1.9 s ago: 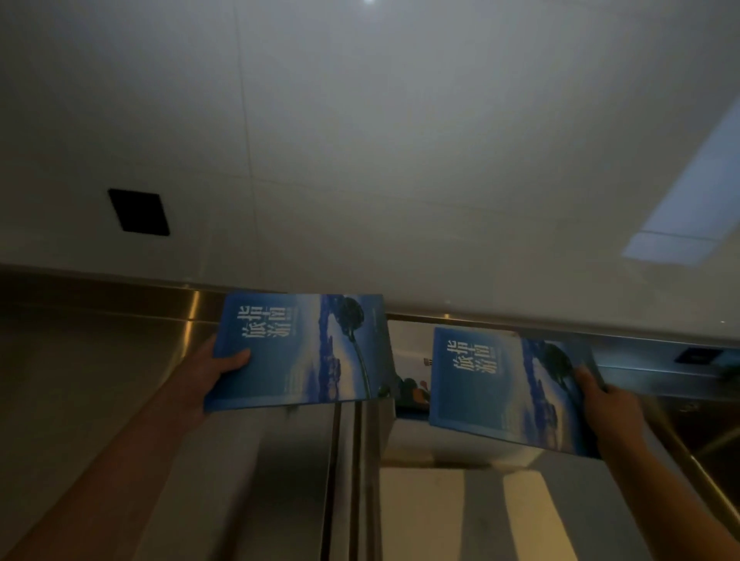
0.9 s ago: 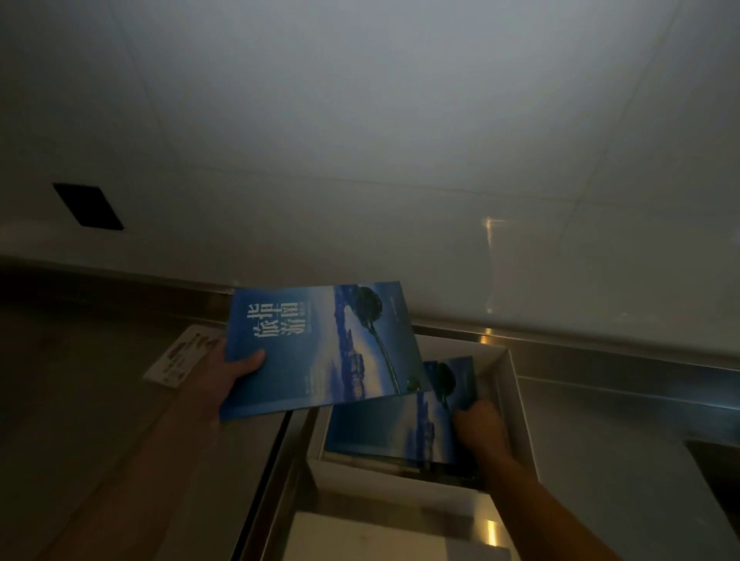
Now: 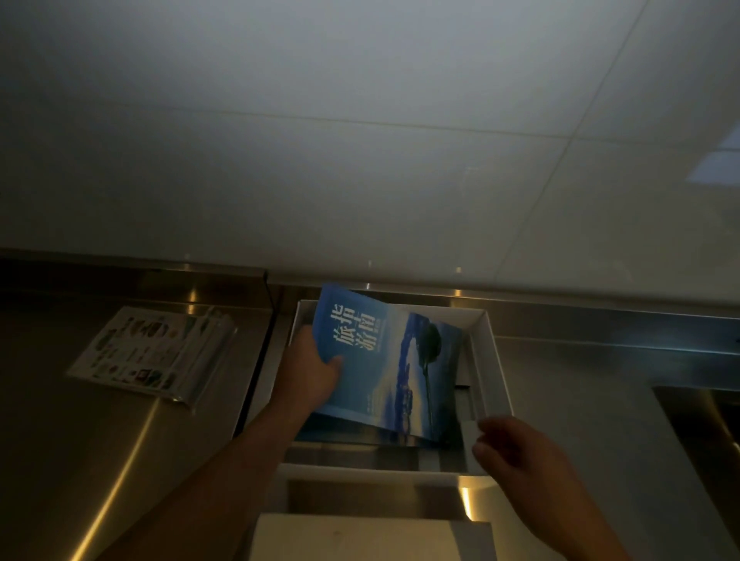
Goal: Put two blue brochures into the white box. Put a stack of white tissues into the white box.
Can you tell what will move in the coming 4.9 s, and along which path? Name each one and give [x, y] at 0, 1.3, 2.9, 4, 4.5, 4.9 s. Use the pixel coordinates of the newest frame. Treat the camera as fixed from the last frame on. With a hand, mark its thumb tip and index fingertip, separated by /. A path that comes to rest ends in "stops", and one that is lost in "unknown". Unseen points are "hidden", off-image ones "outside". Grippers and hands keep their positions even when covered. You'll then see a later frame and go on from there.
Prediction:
blue travel brochure: [382, 367] [383, 378] [297, 403] stops
left hand: [340, 355]/[327, 331] [363, 439]/[380, 375] outside outside outside outside
right hand: [474, 444]/[471, 422] [448, 438]/[442, 441] outside outside outside outside

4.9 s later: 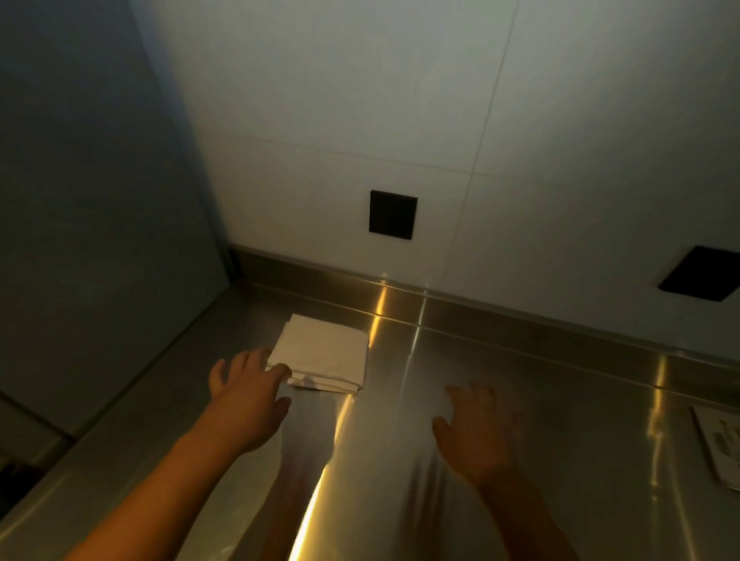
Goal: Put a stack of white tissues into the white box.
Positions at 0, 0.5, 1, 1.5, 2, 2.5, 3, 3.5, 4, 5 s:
stack of white tissues: [320, 353] [320, 353] [316, 353] [374, 424] outside outside outside outside outside outside
left hand: [291, 394]/[295, 363] [277, 362]/[286, 341] [263, 372]/[272, 355] [300, 389]/[308, 367] [472, 502]/[460, 455] outside/[624, 491] outside outside outside outside
right hand: [435, 411]/[446, 380] [354, 356]/[375, 355] [329, 361]/[357, 359] [395, 417]/[424, 411] outside outside outside outside outside outside

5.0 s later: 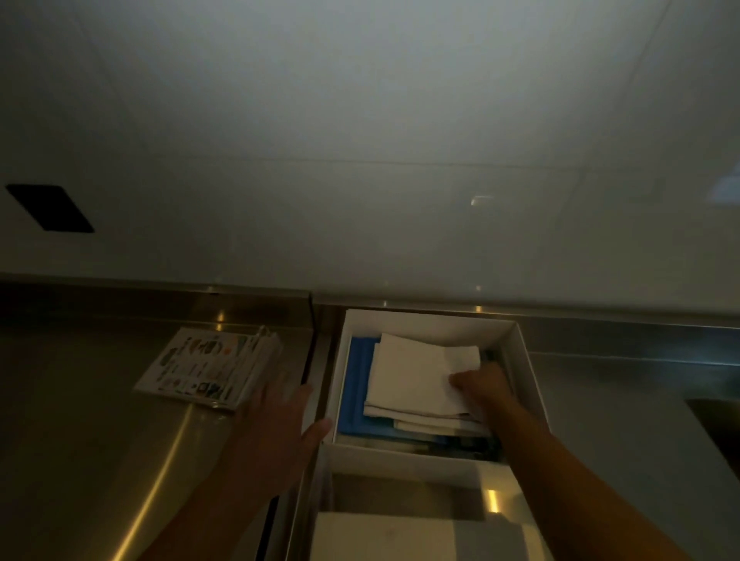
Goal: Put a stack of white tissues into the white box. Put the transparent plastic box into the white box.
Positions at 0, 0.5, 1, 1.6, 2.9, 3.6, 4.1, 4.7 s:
transparent plastic box with printed card: [208, 367] [208, 367] [208, 367] [212, 369] [198, 397] [251, 425] [192, 416] [165, 359]
left hand: [329, 413]/[308, 371] [324, 423]/[308, 385] [253, 435]/[242, 401] [112, 445]/[117, 410] [100, 413]/[108, 390] [150, 407]/[154, 386] [70, 405]/[78, 391] [67, 363]/[74, 359]
right hand: [451, 381]/[460, 377] [441, 378]/[480, 349] [390, 341]/[405, 312] [218, 365]/[254, 372] [222, 395]/[229, 392] [290, 414]/[317, 390] [218, 418]/[245, 403] [188, 355]/[197, 347]

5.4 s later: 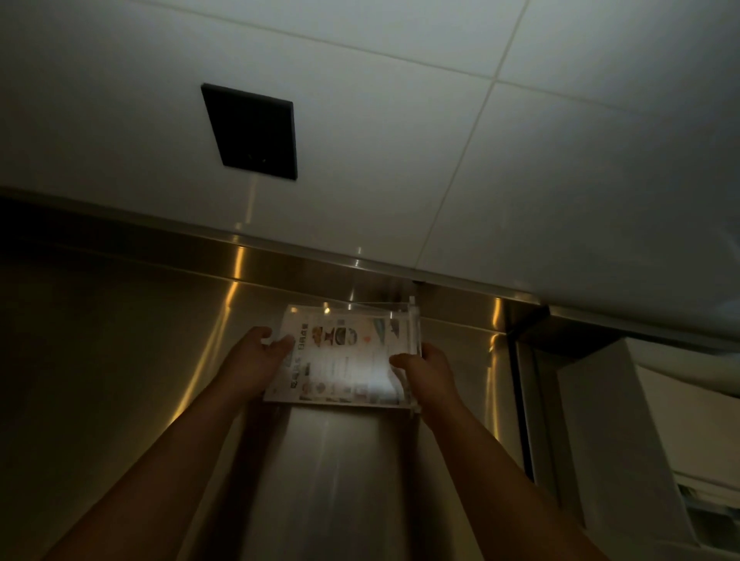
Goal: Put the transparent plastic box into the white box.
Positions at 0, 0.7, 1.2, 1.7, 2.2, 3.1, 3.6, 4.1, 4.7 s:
transparent plastic box with printed card: [345, 355] [349, 364] [351, 364] [367, 383] [506, 418] outside outside [716, 444] [682, 436]
printed card in clear plastic: hidden [349, 369] [351, 368] [368, 388] [509, 426] outside outside [737, 454] [691, 442]
left hand: [293, 334]/[273, 328] [298, 338]/[277, 333] [302, 337]/[278, 335] [303, 344]/[299, 353] [401, 362]/[404, 368] outside outside outside [739, 428]/[719, 406]
right hand: [393, 360]/[396, 347] [387, 345]/[392, 350] [393, 343]/[392, 343] [422, 377]/[414, 368] [604, 416]/[589, 396] outside outside outside outside

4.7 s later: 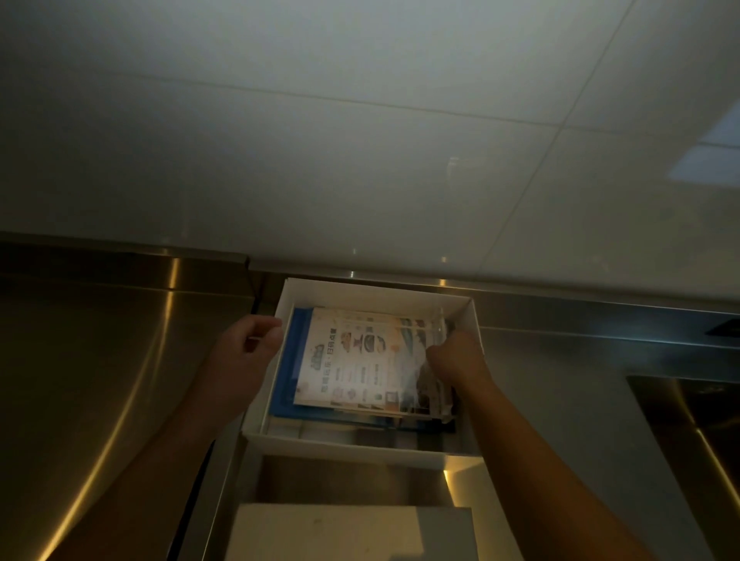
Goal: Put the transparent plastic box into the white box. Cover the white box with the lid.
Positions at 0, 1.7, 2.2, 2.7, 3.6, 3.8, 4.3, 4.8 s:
transparent plastic box with printed card: [370, 363] [373, 381] [373, 381] hidden hidden hidden hidden hidden
white box lid: [353, 534] [353, 534] hidden hidden [388, 372] [380, 375] stops

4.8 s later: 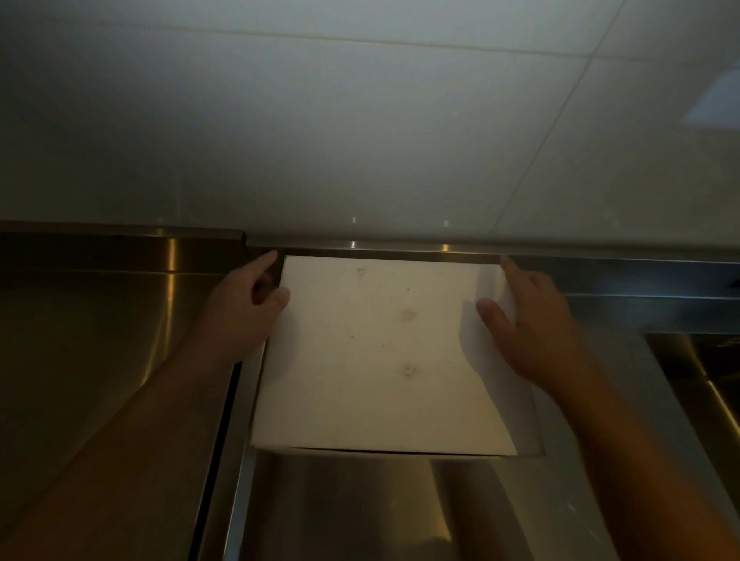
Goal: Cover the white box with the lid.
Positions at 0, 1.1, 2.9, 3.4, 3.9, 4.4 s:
white box lid: [394, 353] [396, 355] hidden outside outside outside
white box: [394, 382] [396, 383] hidden outside outside outside
left hand: [285, 282]/[272, 241] [299, 354]/[306, 351] unknown
right hand: [482, 300]/[503, 258] [504, 351]/[472, 353] unknown

